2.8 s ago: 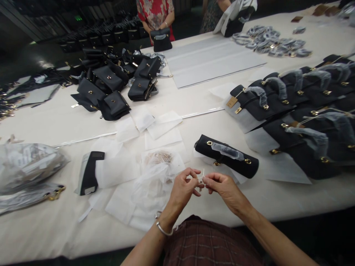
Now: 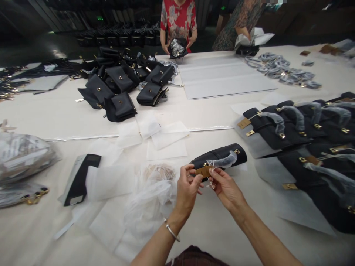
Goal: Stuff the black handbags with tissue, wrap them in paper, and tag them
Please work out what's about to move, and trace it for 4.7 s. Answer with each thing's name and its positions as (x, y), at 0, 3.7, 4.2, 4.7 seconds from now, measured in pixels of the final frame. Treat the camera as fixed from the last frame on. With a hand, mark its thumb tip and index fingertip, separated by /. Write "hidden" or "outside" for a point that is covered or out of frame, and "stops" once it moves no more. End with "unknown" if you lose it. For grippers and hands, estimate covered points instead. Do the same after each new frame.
brown hang tag with string: (203, 172) hidden (234, 117) (234, 117)
black flap handbag with gold clasp: (177, 49) (203, 109) (205, 114) (227, 159)
crumpled grey stuffing paper: (177, 48) (202, 103) (204, 110) (228, 151)
right hand: (209, 170)/(212, 170) (225, 117)/(224, 118) (204, 128)/(203, 126) (265, 167)/(256, 164)

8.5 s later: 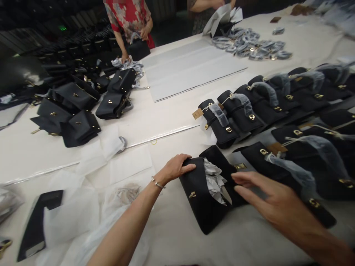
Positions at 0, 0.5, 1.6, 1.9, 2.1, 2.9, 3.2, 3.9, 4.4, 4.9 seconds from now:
black flap handbag with gold clasp: (210, 188) (196, 244) (187, 243) (188, 238) (184, 238) (188, 238) (187, 241) (180, 232) (176, 232) (173, 234)
crumpled grey stuffing paper: (215, 182) (197, 253) (195, 252) (192, 242) (187, 243) (194, 244) (193, 253) (192, 253) (213, 254) (210, 234)
left hand: (196, 167)/(194, 160) (187, 261)/(187, 237) (172, 248)/(181, 234) (179, 259)/(177, 242) outside outside outside outside/(181, 265) outside outside
right hand: (239, 188)/(236, 178) outside/(192, 254) (198, 237)/(187, 237) (199, 234)/(194, 219) (204, 262)/(196, 246) (201, 223)/(207, 232) outside/(194, 255) outside/(185, 263) outside/(223, 245) (223, 242)/(233, 246)

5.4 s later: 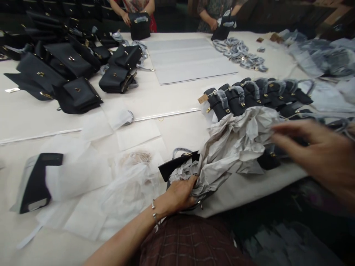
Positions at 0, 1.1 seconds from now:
crumpled grey stuffing paper: (233, 148) (197, 145)
left hand: (192, 198)/(197, 187) (198, 172)/(197, 171)

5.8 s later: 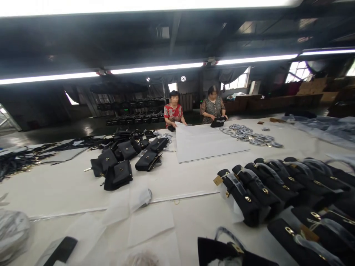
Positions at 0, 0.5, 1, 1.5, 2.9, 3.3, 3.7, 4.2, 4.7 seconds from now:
crumpled grey stuffing paper: hidden hidden outside outside outside outside outside (208, 264) (208, 265)

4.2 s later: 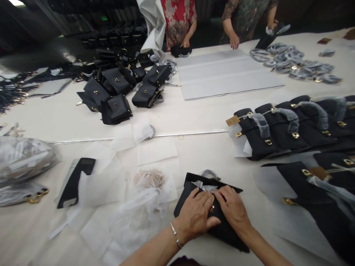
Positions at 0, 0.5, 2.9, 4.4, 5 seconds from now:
black flap handbag with gold clasp: (211, 211) (207, 189) (202, 219) (212, 211) (210, 210)
white translucent wrapping sheet: (101, 188) hidden (54, 222) (210, 216) (208, 215)
left hand: (221, 226)/(215, 198) (211, 199)/(211, 195) (45, 229)/(29, 226) (214, 233)/(222, 224) (211, 234)/(216, 230)
right hand: (215, 194)/(215, 199) (218, 187)/(217, 191) unknown

